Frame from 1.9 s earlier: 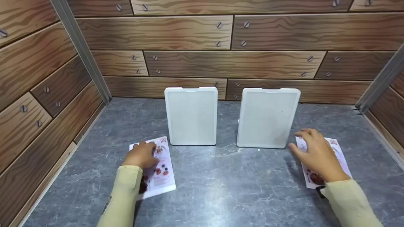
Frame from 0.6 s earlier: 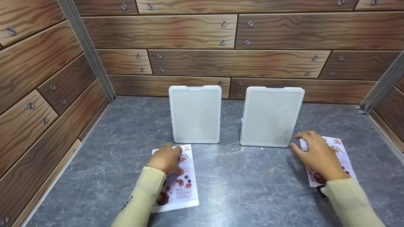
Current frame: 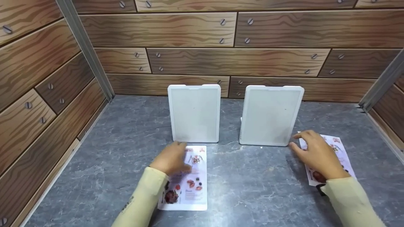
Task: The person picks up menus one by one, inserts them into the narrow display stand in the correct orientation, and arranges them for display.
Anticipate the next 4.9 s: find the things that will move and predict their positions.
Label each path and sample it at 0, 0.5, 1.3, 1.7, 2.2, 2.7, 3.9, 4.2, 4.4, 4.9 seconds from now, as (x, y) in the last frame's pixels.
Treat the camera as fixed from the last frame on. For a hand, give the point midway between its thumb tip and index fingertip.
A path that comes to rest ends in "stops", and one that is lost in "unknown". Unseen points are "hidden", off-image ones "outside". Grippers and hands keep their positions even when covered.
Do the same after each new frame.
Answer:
printed special menu sheet: (185, 177) (186, 177) (198, 176) (199, 175) (199, 175) (208, 179) (210, 179) stops
left hand: (195, 159) (195, 166) (205, 166) (200, 159) (196, 160) (204, 165) (203, 163) (199, 164) (200, 164) (202, 161)
right hand: (295, 143) (294, 144) (295, 145) (301, 144) (294, 141) (272, 150) (226, 171) stops

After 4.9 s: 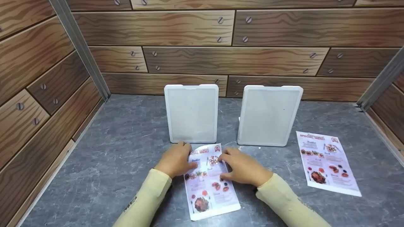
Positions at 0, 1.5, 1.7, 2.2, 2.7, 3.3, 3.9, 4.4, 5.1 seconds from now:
printed special menu sheet: (209, 180) (210, 172) (207, 165) (215, 145) (220, 134) (225, 140) (228, 135) (242, 117) (255, 111)
left hand: (200, 162) (206, 154) (205, 145) (199, 125) (207, 137) (218, 144) (210, 137) (206, 134) (176, 117)
right hand: (224, 171) (229, 157) (229, 153) (234, 143) (243, 137) (238, 136) (246, 131) (262, 121) (275, 112)

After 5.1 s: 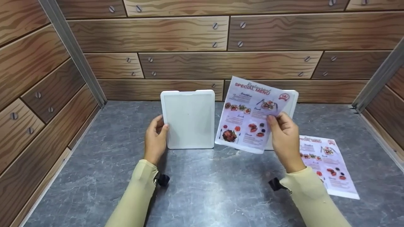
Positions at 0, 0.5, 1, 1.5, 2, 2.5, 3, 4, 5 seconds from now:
printed special menu sheet: (251, 116) (258, 116) (255, 117) (245, 117) (247, 117) (242, 120) (226, 127) (242, 110) (229, 64)
white menu display stand: (189, 120) (195, 121) (204, 122) stops
left hand: (173, 122) (179, 124) (187, 125) (221, 136) (224, 148) (220, 138) (213, 134) (218, 140) (201, 96)
right hand: (271, 117) (277, 116) (274, 117) (265, 119) (268, 119) (263, 122) (252, 131) (264, 121) (253, 68)

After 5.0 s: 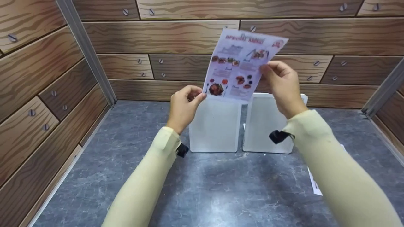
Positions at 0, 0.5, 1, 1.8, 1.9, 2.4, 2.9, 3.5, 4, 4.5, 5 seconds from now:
printed special menu sheet: (240, 67) (239, 52) (239, 51) (239, 53) (239, 53) (239, 54) (235, 57) (230, 60) (227, 63) (224, 62) (221, 70)
left hand: (210, 98) (211, 88) (212, 88) (213, 90) (213, 90) (214, 92) (211, 92) (204, 94) (203, 95) (202, 86) (202, 92)
right hand: (263, 71) (261, 55) (261, 54) (261, 55) (261, 54) (261, 54) (257, 64) (249, 68) (247, 70) (246, 69) (242, 74)

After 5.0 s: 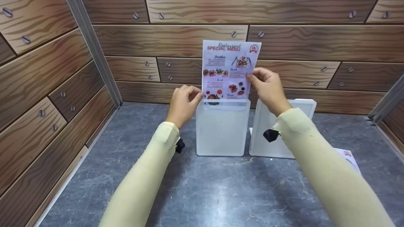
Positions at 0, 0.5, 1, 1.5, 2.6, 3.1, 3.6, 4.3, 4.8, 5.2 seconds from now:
printed special menu sheet: (229, 76) (225, 79) (226, 85) (227, 89) (224, 100) (223, 104) (222, 108) (222, 112) stops
left hand: (208, 97) (208, 88) (208, 93) (209, 94) (209, 97) (208, 94) (207, 97) (207, 96) (208, 98) (208, 94)
right hand: (249, 80) (251, 77) (251, 86) (251, 86) (252, 90) (251, 92) (250, 94) (250, 93) stops

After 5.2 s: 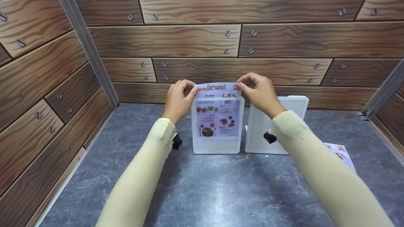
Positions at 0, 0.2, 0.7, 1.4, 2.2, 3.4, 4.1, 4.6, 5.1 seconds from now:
printed special menu sheet: (217, 112) (217, 116) (217, 118) (216, 122) (215, 125) stops
left hand: (203, 93) (203, 96) (203, 97) (203, 100) (204, 102) (200, 116) (201, 123) (201, 129) (204, 133)
right hand: (243, 89) (242, 93) (242, 95) (243, 97) (239, 102) (260, 114) (283, 129) (286, 130) (289, 131)

